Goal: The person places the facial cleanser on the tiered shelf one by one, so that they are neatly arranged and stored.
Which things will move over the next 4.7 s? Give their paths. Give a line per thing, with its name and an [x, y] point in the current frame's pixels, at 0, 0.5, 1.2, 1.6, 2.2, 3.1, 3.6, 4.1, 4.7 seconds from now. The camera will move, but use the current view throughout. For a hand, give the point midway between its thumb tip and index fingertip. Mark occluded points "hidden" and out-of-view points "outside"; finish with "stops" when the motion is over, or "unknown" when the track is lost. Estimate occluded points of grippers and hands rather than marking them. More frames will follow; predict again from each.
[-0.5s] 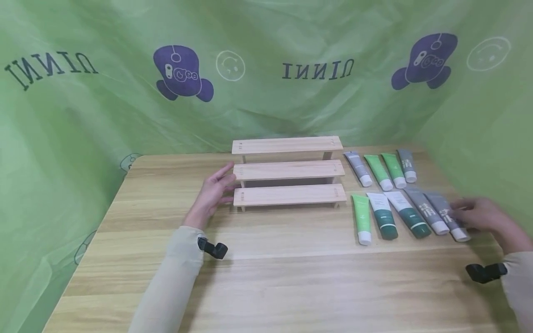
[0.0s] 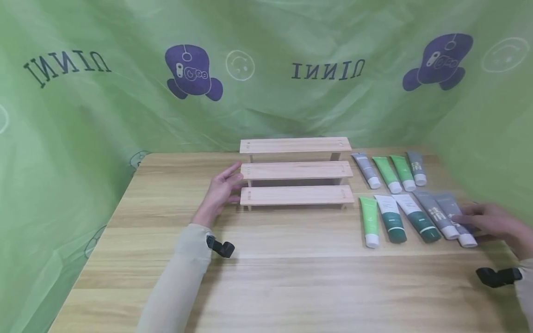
gray cleanser tube with white cap: [459, 218] [459, 215] [436, 194] [394, 186] [345, 177] [293, 150] [275, 133] [266, 125] [263, 122]

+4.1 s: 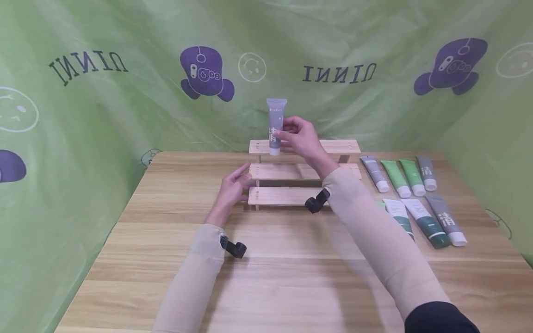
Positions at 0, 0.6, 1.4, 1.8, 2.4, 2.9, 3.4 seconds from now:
right hand: [277, 127] [274, 124] [276, 128] [296, 142] [338, 170] [394, 194] [435, 206]

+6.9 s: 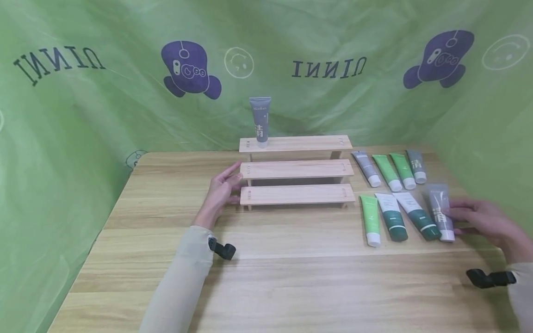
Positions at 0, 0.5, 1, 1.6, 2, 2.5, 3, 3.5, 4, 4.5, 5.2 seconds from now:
gray cleanser tube with white cap: [441, 212] [442, 205] [418, 192] [371, 183] [346, 170] [318, 149] [306, 121] [298, 116] stops
right hand: [449, 209] [449, 203] [425, 194] [378, 183] [350, 170] [322, 148] [309, 121] [302, 115] [300, 119] [300, 119] [307, 124]

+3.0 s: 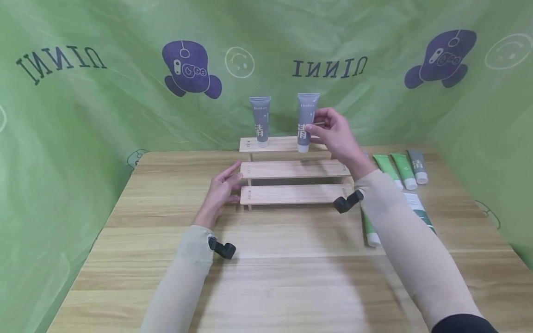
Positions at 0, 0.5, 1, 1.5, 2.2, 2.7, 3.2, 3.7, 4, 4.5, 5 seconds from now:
gray cleanser tube with white cap: [306, 121] [298, 116] stops
right hand: [310, 121] [302, 115] [300, 118] [300, 119] [308, 123] [331, 139] [369, 175] [407, 214] [427, 223] [444, 221] [432, 217]

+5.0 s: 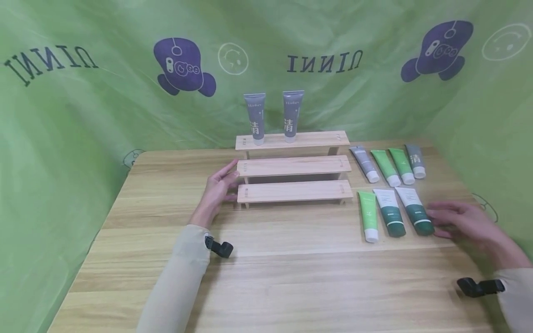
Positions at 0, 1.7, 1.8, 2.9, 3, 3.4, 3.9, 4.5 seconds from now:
white and dark green cleanser tube: [415, 211] [406, 210] [407, 210] [412, 210] [412, 209] [414, 208] [414, 203] [402, 190]
right hand: [430, 212] [413, 211] [414, 210] [421, 207] [421, 207] [423, 206] [423, 203] [410, 191]

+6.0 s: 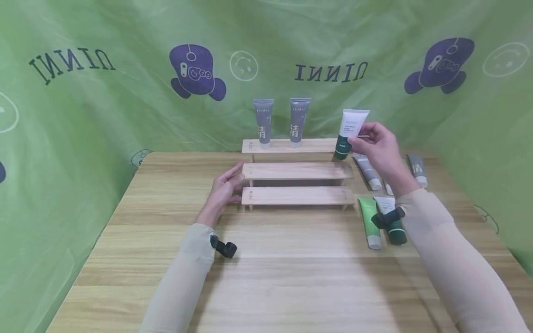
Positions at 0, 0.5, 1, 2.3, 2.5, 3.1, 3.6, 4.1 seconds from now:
white and dark green cleanser tube: [349, 133] [339, 124] [332, 123] stops
right hand: [354, 134] [343, 124] [338, 123] [345, 133] [349, 139] [368, 172] [389, 201] [406, 215]

